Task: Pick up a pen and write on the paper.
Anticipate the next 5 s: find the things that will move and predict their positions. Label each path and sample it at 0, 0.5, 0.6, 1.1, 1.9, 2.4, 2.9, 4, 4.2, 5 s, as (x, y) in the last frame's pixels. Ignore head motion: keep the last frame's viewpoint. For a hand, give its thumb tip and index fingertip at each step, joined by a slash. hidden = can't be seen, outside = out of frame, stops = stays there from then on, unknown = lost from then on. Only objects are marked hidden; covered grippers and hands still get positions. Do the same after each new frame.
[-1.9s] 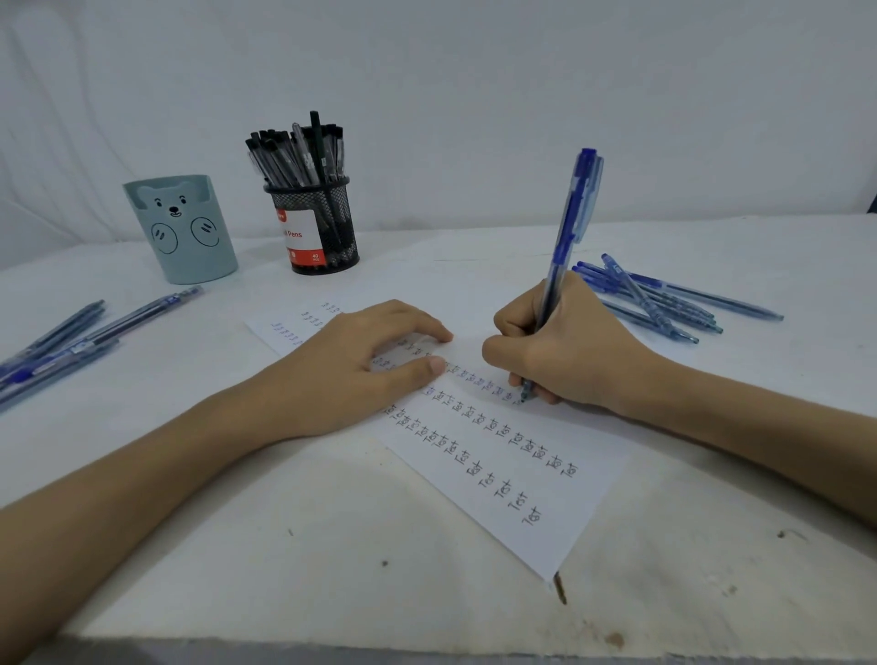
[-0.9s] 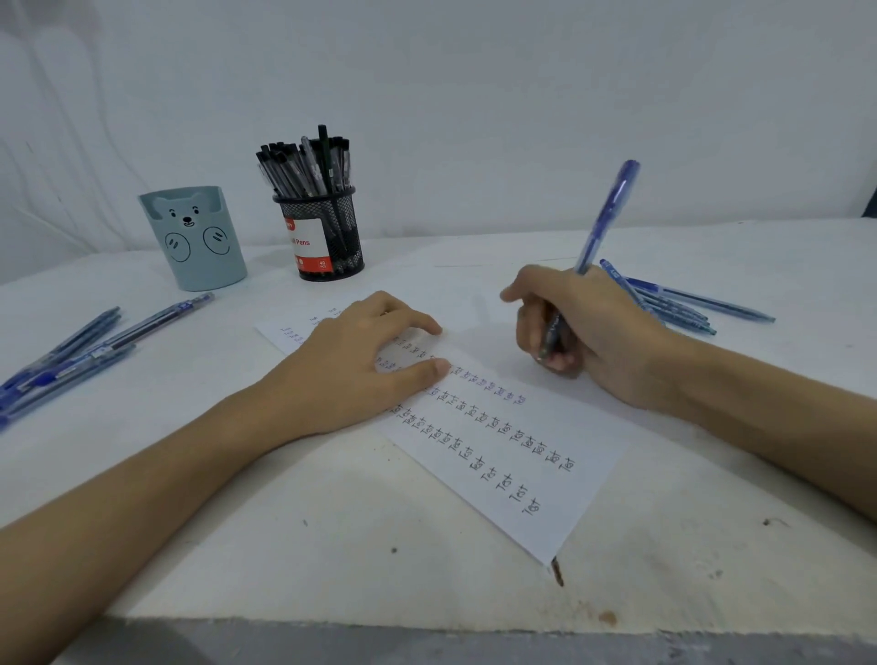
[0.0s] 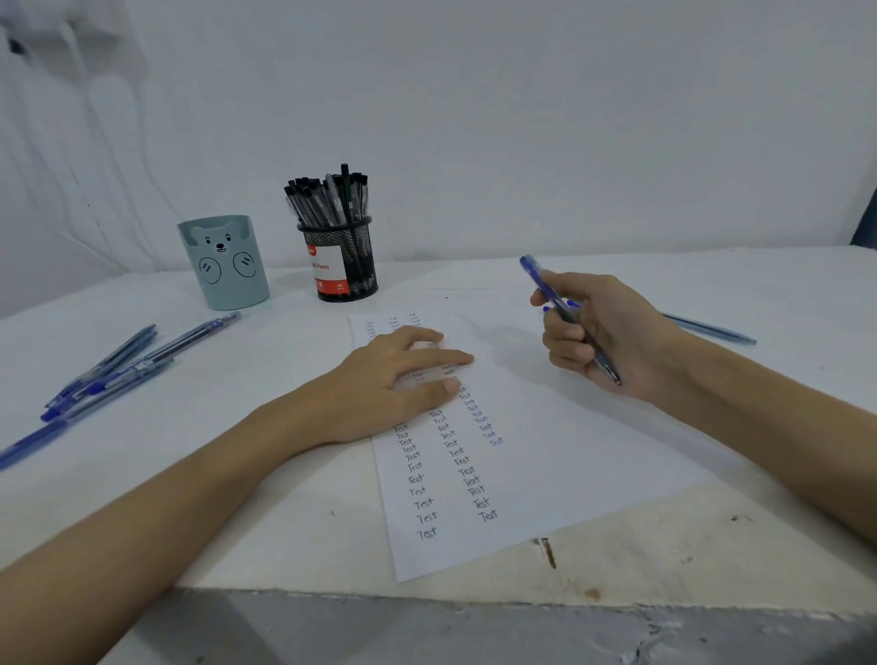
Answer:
white paper sheet with writing: (507, 418) (514, 415) (499, 397) (499, 397) (499, 397) (499, 397) (499, 397) (478, 408) (478, 407) (477, 420)
blue retractable pen: (570, 319) (560, 306) (570, 320) (602, 320) hidden hidden hidden hidden hidden hidden
blue retractable pen: (82, 413) (82, 413) (82, 413) (82, 413) (82, 413) (113, 397) (364, 288) (553, 309) (573, 304) (556, 309)
left hand: (467, 382)/(483, 357) (466, 390)/(464, 357) (460, 388)/(463, 359) (456, 389)/(452, 360) (113, 468)/(154, 421) (80, 477)/(145, 423) (291, 390)/(319, 373) (436, 380)/(430, 355) (440, 358)/(458, 349) (464, 371)/(482, 360)
right hand: (537, 281)/(545, 306) (560, 292)/(540, 309) (563, 308)/(560, 311) (620, 321)/(631, 322) (162, 360)/(129, 365) (175, 373)/(158, 372) (385, 303)/(350, 293) (488, 278)/(482, 365) (491, 306)/(506, 372) (494, 362)/(538, 373)

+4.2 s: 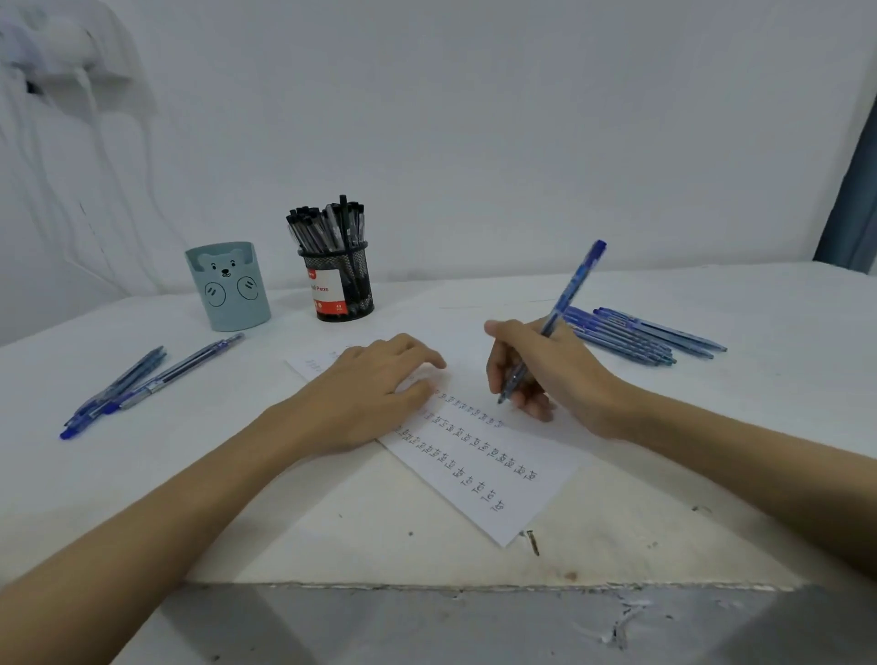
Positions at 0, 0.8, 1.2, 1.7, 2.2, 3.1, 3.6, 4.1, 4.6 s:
white paper sheet with writing: (470, 418) (469, 429) (469, 429) (469, 429) (469, 429) (497, 429) (499, 428) (497, 409) (497, 409)
blue retractable pen: (551, 324) (536, 328) (533, 330) (533, 328) (535, 329) (557, 333) (552, 333) (596, 343) (596, 342)
left hand: (434, 374)/(451, 364) (457, 385)/(473, 374) (455, 386)/(471, 375) (431, 378)/(437, 373) (429, 379)/(435, 374) (432, 387)/(465, 376) (433, 391)/(466, 377) (434, 389)/(457, 373) (414, 367)/(445, 356)
right hand: (480, 325)/(495, 385) (484, 377)/(523, 385) (484, 376)/(524, 381) (485, 375)/(527, 377) (491, 375)/(528, 378) (544, 311)/(535, 325) (537, 314)/(531, 328) (595, 326)/(604, 324) (605, 293)/(609, 297)

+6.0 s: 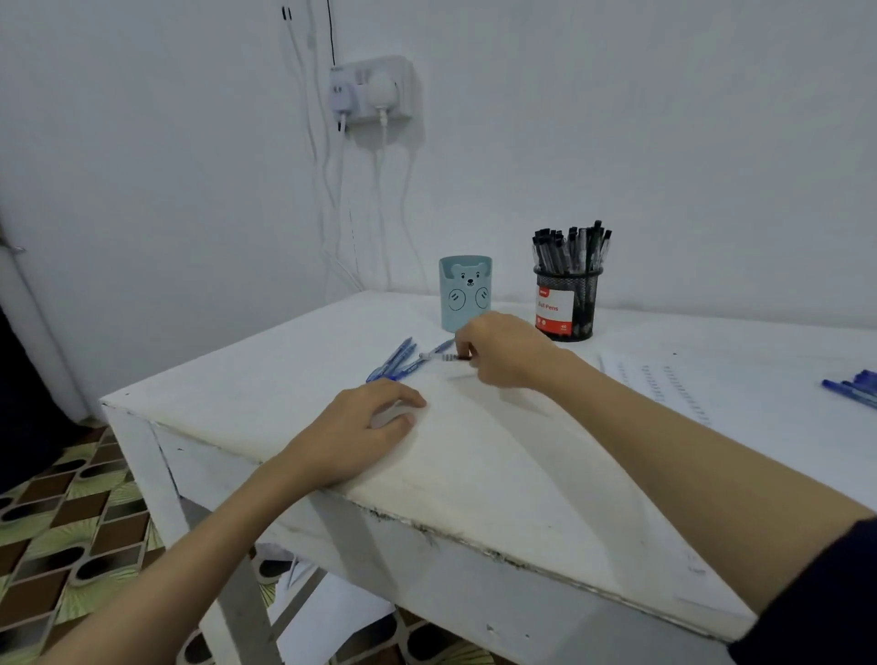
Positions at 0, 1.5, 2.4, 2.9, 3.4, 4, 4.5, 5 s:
white paper sheet with writing: (740, 446) (740, 446) (707, 456) (718, 463) stops
clear gel pen with dark ink: (463, 357) outside outside outside outside outside outside outside
clear pen cap: (432, 357) (684, 416) (681, 418) (677, 421) (681, 422) (680, 421) (694, 415) (718, 428)
left hand: (408, 411)/(427, 401) (703, 448)/(663, 437) (720, 461)/(654, 437) (706, 453)/(650, 435) (709, 454)/(654, 435) (708, 452)/(654, 435) (697, 422)/(660, 439) (727, 437)/(696, 455)
right hand: (478, 353)/(464, 349) (861, 313)/(869, 356) (762, 430)/(821, 456) (764, 434)/(828, 451) (764, 431)/(828, 450) (765, 426)/(824, 447) (785, 373)/(803, 417) (780, 345)/(766, 408)

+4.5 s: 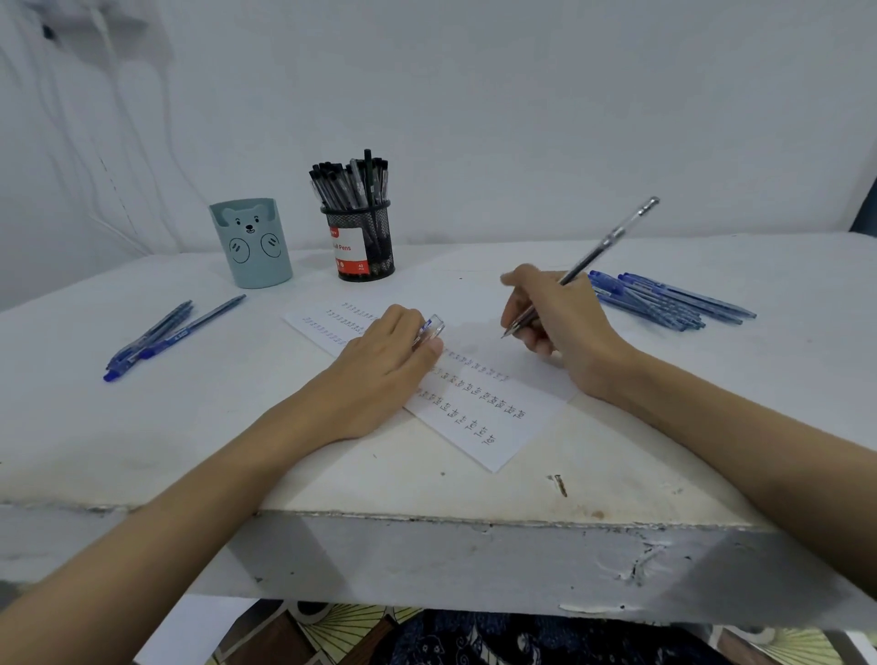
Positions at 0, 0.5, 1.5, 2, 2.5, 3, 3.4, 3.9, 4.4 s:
white paper sheet with writing: (463, 367) (463, 367) (468, 368) (504, 377) (498, 363) stops
clear gel pen with dark ink: (580, 267) (543, 290) (563, 264) (605, 304) (586, 298) (628, 311) stops
clear pen cap: (430, 329) (438, 338) (483, 281) (587, 288) (581, 291) hidden hidden hidden hidden
blue retractable pen: (195, 325) (195, 325) (195, 325) (195, 325) (195, 325) (195, 325) (192, 331) (255, 249) (507, 227)
left hand: (440, 335)/(420, 358) (454, 343)/(437, 365) (472, 351)/(444, 322) (479, 393)/(484, 349) (433, 363)/(438, 329) (183, 382)/(202, 367) (179, 378)/(194, 360) (173, 380)/(192, 364) (376, 357)/(387, 349)
right hand: (504, 279)/(512, 315) (489, 253)/(477, 311) (498, 259)/(508, 268) (596, 301)/(609, 293) (601, 273)/(601, 282) (238, 305)/(212, 294) (209, 311)/(184, 306) (277, 253)/(262, 248) (496, 137)/(527, 216)

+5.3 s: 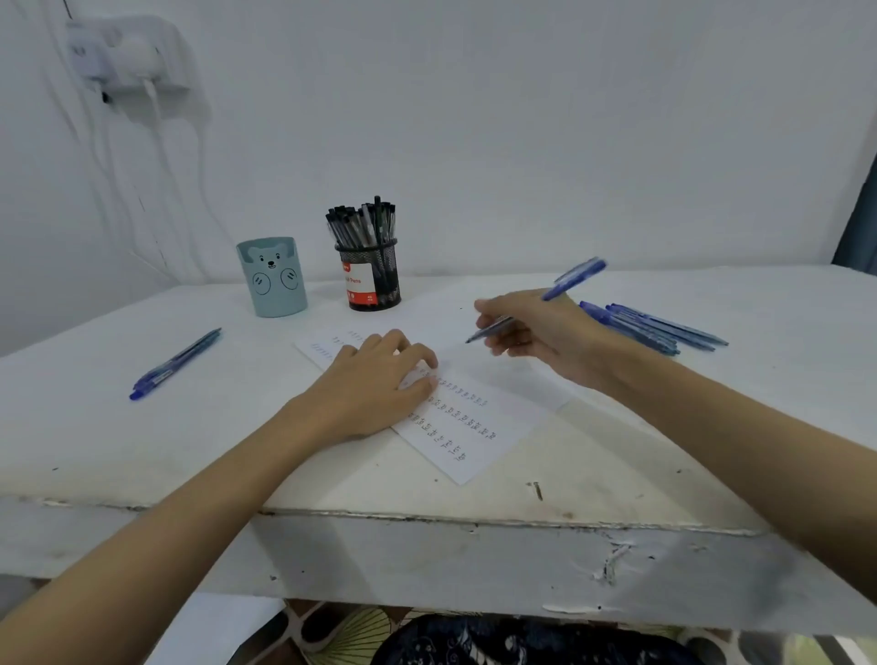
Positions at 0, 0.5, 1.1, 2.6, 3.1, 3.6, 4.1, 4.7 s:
white paper sheet with writing: (455, 391) (452, 396) (453, 395) (453, 395) (479, 399) (488, 408) (476, 379) (476, 379)
blue retractable pen: (537, 300) (513, 320) (507, 320) (547, 299) (543, 306) (584, 333) (593, 341) (603, 351)
left hand: (437, 372)/(442, 360) (443, 370)/(446, 360) (438, 370)/(444, 359) (439, 372)/(448, 362) (441, 383)/(465, 372) (488, 350)/(501, 348) (511, 366)/(522, 357) (223, 406)/(243, 390)
right hand: (477, 297)/(481, 327) (476, 366)/(503, 369) (476, 364)/(505, 363) (492, 332)/(501, 344) (531, 287)/(514, 305) (590, 331)/(589, 334) (615, 332)/(621, 328) (252, 321)/(232, 314)

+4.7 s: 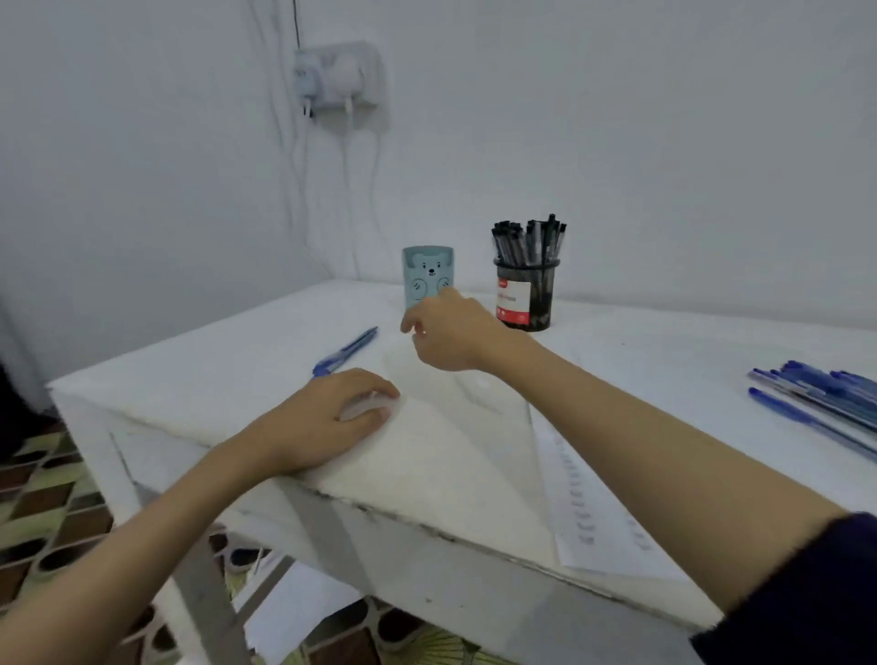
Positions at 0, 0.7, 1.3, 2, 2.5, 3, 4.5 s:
white paper sheet with writing: (671, 432) (671, 432) (671, 432) (636, 454) (606, 438) stops
blue retractable pen: (347, 354) (355, 361) (586, 288) (795, 356) (733, 354) (745, 378) (729, 379)
left hand: (389, 408)/(405, 394) (372, 405)/(391, 388) (433, 395)/(452, 391) (597, 425)/(587, 401) (580, 423)/(570, 392) (574, 428)/(571, 390) (573, 429)/(570, 391)
right hand: (421, 328)/(400, 318) (377, 344)/(359, 347) (572, 289)/(571, 285) (829, 271)/(771, 308) (705, 312)/(650, 387) (644, 366)/(666, 424) (664, 411)/(712, 429)

